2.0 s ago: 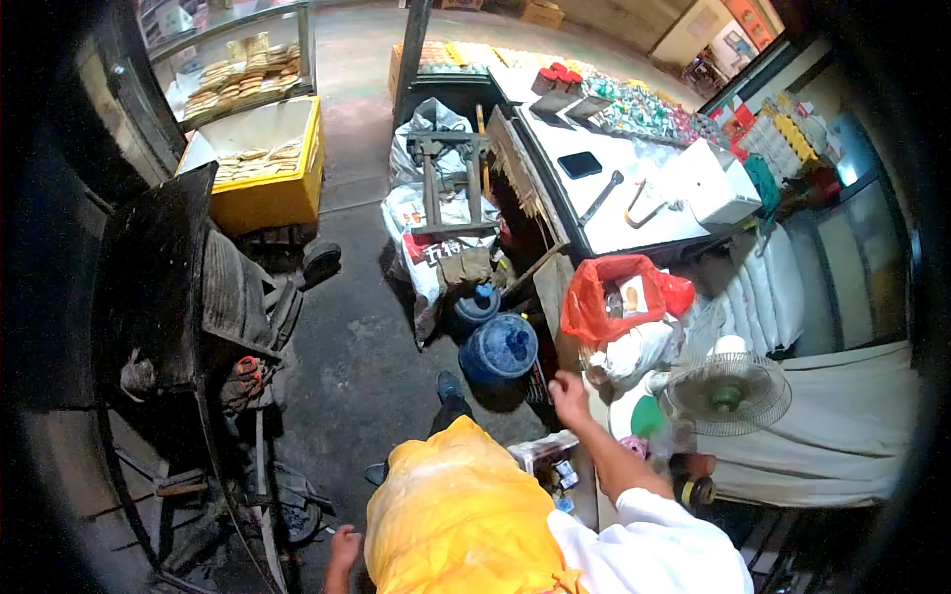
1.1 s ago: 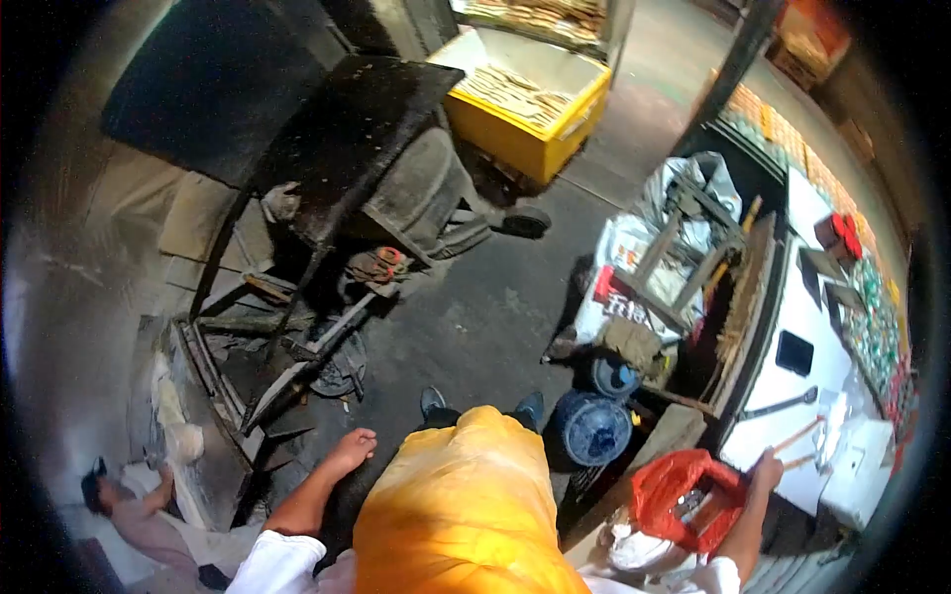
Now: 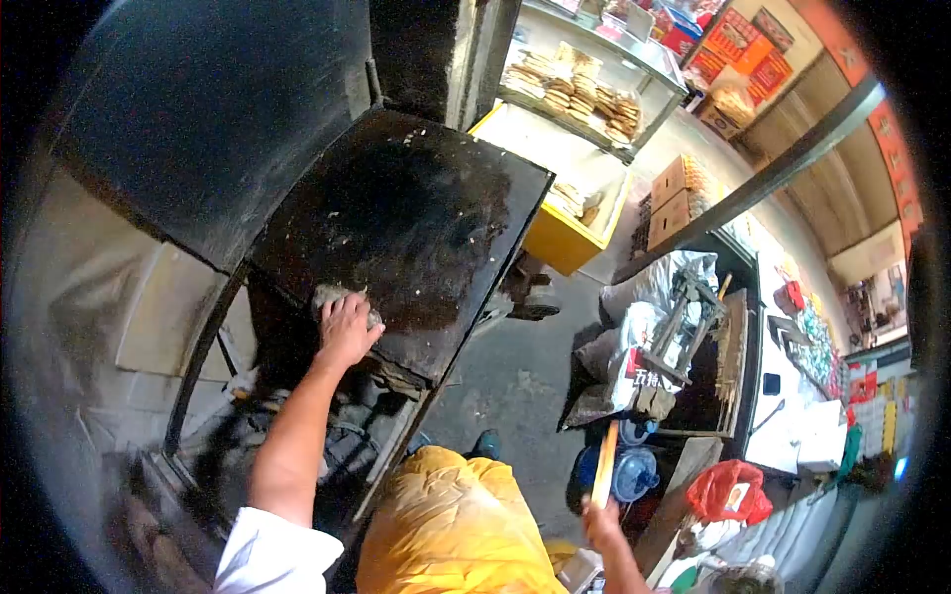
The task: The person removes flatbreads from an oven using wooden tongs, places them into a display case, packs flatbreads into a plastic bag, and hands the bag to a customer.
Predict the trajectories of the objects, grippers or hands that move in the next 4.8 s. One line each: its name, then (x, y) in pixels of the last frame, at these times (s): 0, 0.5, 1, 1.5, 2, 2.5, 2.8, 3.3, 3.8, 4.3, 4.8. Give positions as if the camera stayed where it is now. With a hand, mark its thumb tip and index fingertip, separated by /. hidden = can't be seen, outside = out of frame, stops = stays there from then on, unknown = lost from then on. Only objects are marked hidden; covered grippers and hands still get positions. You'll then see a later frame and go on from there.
wooden tongs: (603, 472) (571, 489) (465, 397) (482, 366) (528, 264) (435, 262) (419, 270) (541, 217) (624, 192) (574, 246) (457, 368)
black metal griddle lid: (398, 238) (398, 236) (355, 289) (300, 385) (280, 429) stops
grey rag: (345, 306) (345, 317) (305, 385) (256, 495) hidden hidden hidden hidden hidden hidden hidden
round browned flatbread: hidden hidden hidden (401, 292) (401, 292) (401, 292) (393, 284) (492, 213) (579, 186) (523, 242) (412, 385)
left hand: (380, 329)/(366, 298) (365, 319)/(353, 313) (322, 391)/(310, 387) (256, 484)/(254, 490) (424, 573)/(428, 563) (428, 532)/(436, 524) (452, 534)/(460, 525) (473, 454)/(475, 455) (578, 315)/(567, 320) (531, 375)/(530, 380) (526, 491)/(523, 486)
right hand: (585, 498)/(591, 501) (563, 514)/(562, 523) (473, 445)/(489, 429) (506, 414)/(515, 387) (559, 312)/(557, 271) (465, 259)/(444, 241) (456, 264)/(443, 248) (572, 237)/(561, 248) (641, 218)/(629, 220) (596, 269)/(586, 272) (501, 378)/(489, 372)

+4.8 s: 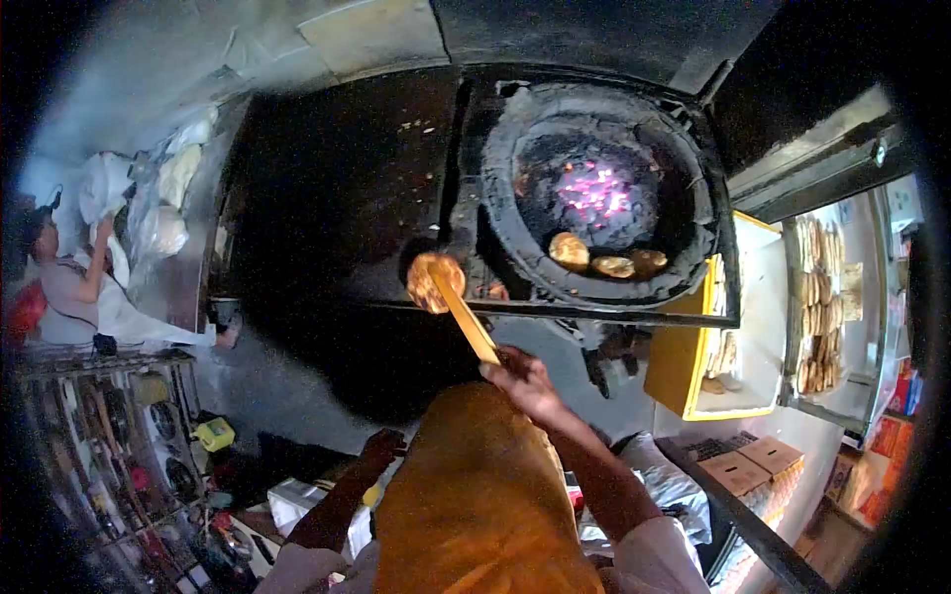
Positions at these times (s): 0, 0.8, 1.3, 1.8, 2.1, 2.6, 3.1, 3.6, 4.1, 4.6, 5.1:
wooden tongs: (467, 319) (420, 312) (401, 299) (363, 324) (359, 313) (374, 348) (411, 333) (400, 293) (393, 311) (510, 340) (770, 423)
round browned flatbread: (435, 282) (351, 252) (351, 252) (351, 252) (351, 252) (351, 252) (353, 258) (363, 239) (379, 244) (528, 270) (789, 393)
left hand: (395, 441)/(400, 437) (334, 376)/(343, 379) (330, 408)/(334, 409) (327, 407)/(334, 412) (320, 399)/(327, 403) (320, 398)/(327, 403) (317, 401)/(327, 403) (319, 399)/(326, 401) (323, 401)/(327, 404) (392, 361)/(393, 363) (587, 380)/(581, 380)
right hand: (483, 372)/(489, 357) (416, 363)/(441, 338) (406, 346)/(437, 318) (393, 362)/(401, 319) (384, 360)/(390, 316) (409, 388)/(415, 349) (407, 384)/(434, 358) (426, 344)/(443, 309) (395, 365)/(405, 361) (489, 390)/(498, 377) (750, 442)/(743, 439)

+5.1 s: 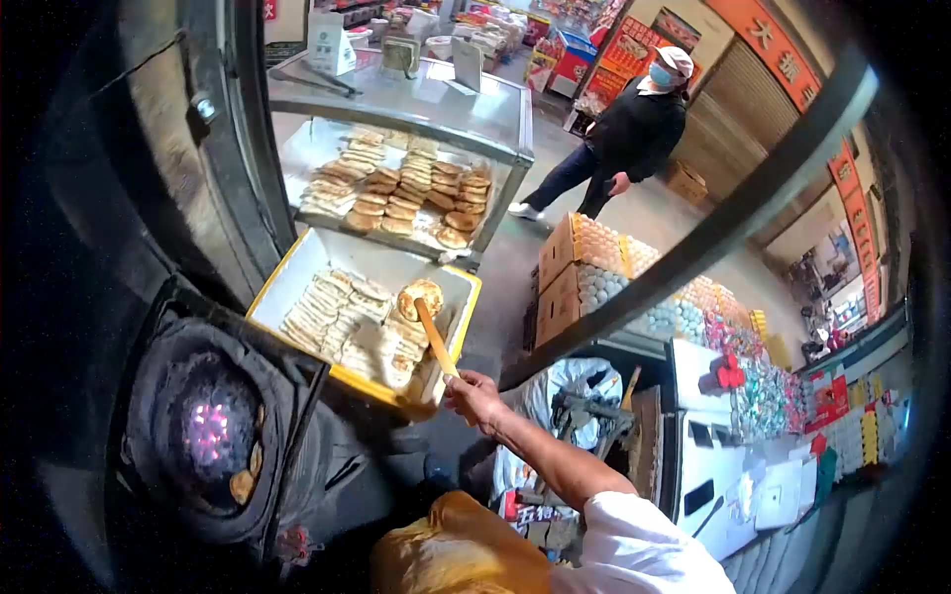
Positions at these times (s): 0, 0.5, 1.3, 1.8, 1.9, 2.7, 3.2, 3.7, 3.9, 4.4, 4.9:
wooden tongs: (437, 342) (454, 255) (477, 365) (504, 566) (506, 577) (442, 591) (259, 531) (222, 475) (241, 469) (226, 479) (259, 501)
round browned flatbread: (421, 300) (448, 229) (464, 217) stops
left hand: (351, 514)/(354, 515) (367, 518)/(369, 520) (366, 563)/(368, 563) outside outside outside outside outside outside outside outside
right hand: (446, 377)/(445, 381) (454, 268)/(452, 281) (479, 383)/(474, 397) (504, 574)/(494, 583) (507, 587)/outside outside (313, 554)/(285, 520) (228, 463)/(217, 453) (250, 452)/(236, 445) (240, 467)/(226, 459) (277, 515)/(290, 513)

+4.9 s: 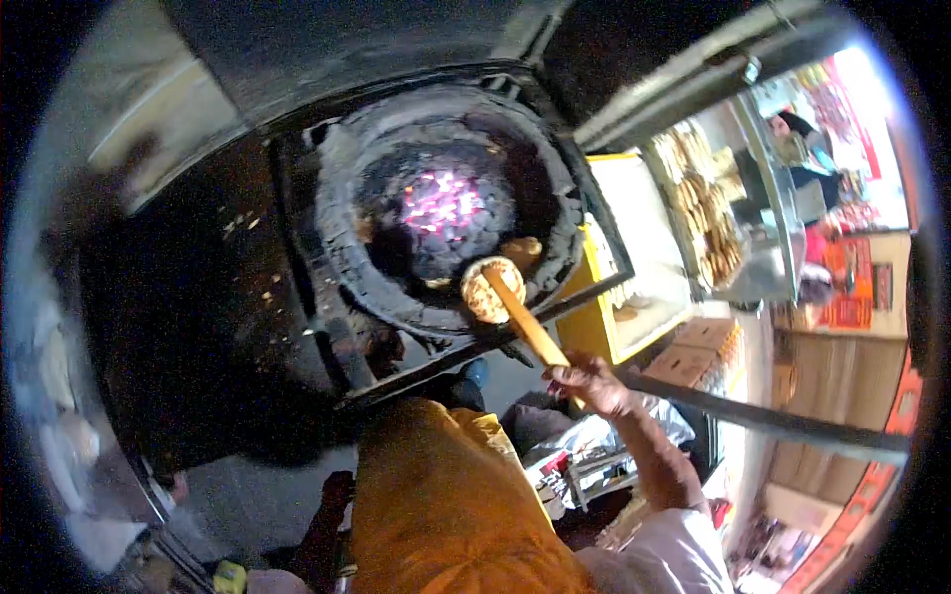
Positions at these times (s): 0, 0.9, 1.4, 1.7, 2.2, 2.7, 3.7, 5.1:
wooden tongs: (532, 331) (722, 292) (730, 288) (712, 287) (589, 299) (538, 267) (691, 296) (642, 265)
round golden flatbread: (492, 290) (720, 265) (725, 267) (725, 267) hidden hidden hidden hidden
round golden flatbread: (490, 274) (490, 274) (490, 274) (490, 274) (490, 274) (491, 275) (645, 250) hidden
left hand: (350, 475)/(353, 480) (474, 449)/(470, 455) (497, 460)/(494, 468) (500, 461)/(492, 467) (444, 463)/(440, 463) (410, 476)/(417, 472) (478, 417)/(471, 416) unknown
right hand: (563, 362)/(550, 363) (719, 300)/(711, 305) (737, 282)/(727, 280) (714, 297)/(700, 302) (623, 336)/(628, 305) (548, 274)/(542, 258) (697, 319)/(686, 315) (647, 317)/(647, 298)

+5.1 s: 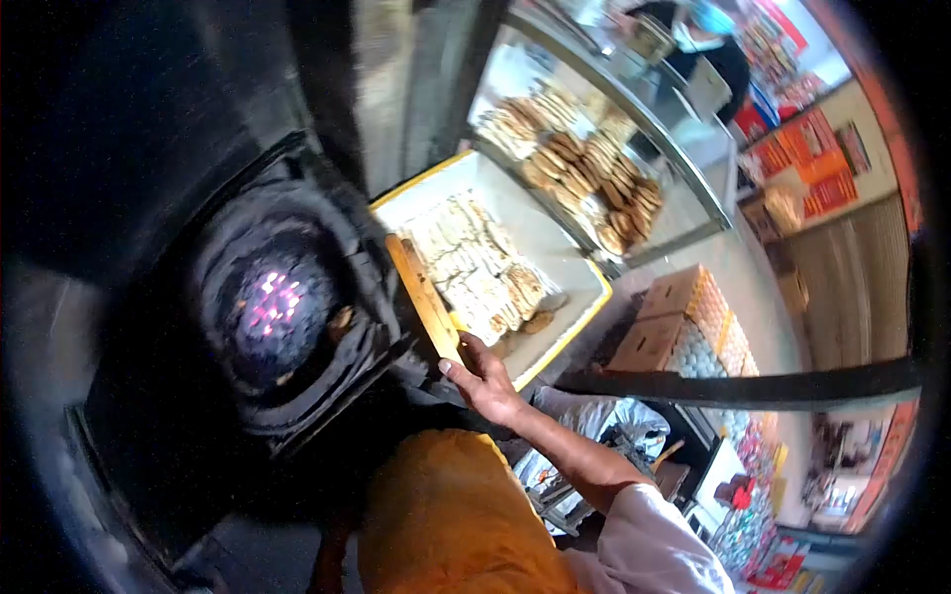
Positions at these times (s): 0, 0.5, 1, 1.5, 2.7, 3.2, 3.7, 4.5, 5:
wooden tongs: (426, 301) (371, 338) (339, 279) (349, 293) (619, 205) (594, 278) (543, 455) outside outside
round golden flatbread: (340, 319) (340, 319) (340, 319) (335, 317) (595, 217) (612, 238) (612, 238) hidden hidden
right hand: (444, 365)/(463, 333) (400, 362)/(393, 321) (336, 265)/(320, 260) (359, 291)/(340, 277) (644, 185)/(629, 181) (606, 285)/(584, 283) (540, 485)/(527, 487) outside outside

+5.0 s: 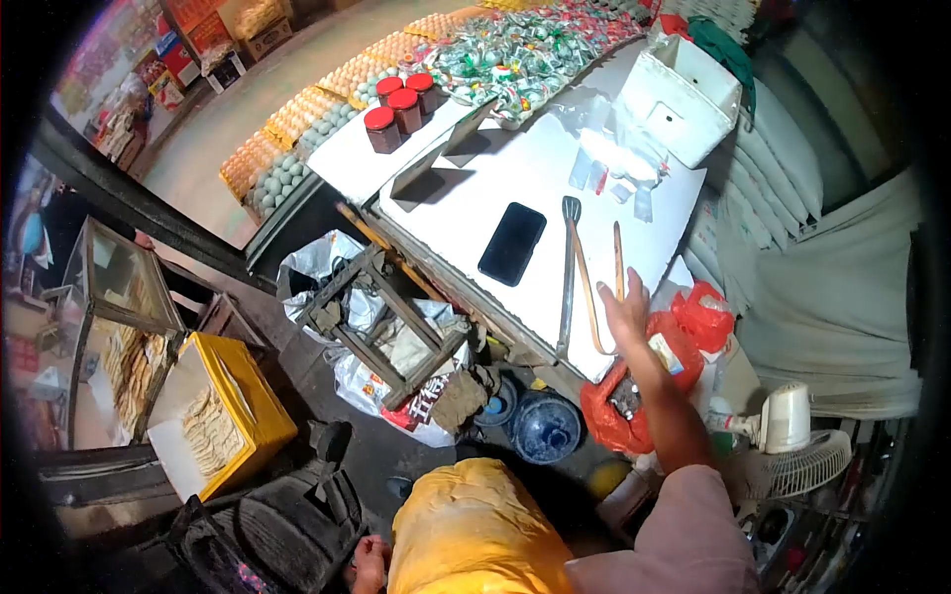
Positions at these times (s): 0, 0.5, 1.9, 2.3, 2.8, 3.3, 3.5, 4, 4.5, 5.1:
bunch of clear plastic bags: (617, 154) (617, 154) (501, 236) (487, 224) (506, 233) stops
single clear plastic bag: hidden hidden (437, 311) (438, 333) (300, 442) outside outside outside (256, 566) (177, 500)
left hand: (376, 536)/(379, 543) (373, 543)/(377, 547) (418, 347)/(423, 341) (413, 325)/(428, 323) (263, 471)/(267, 454) outside outside outside (231, 549)/(237, 547) (175, 496)/(174, 486)
right hand: (601, 287)/(633, 270) (610, 193)/(625, 182) (458, 342)/(455, 338) (473, 308)/(471, 282) (414, 396)/(408, 358) (296, 593)/(294, 588) outside outside (226, 535)/(236, 541) (181, 514)/(183, 507)

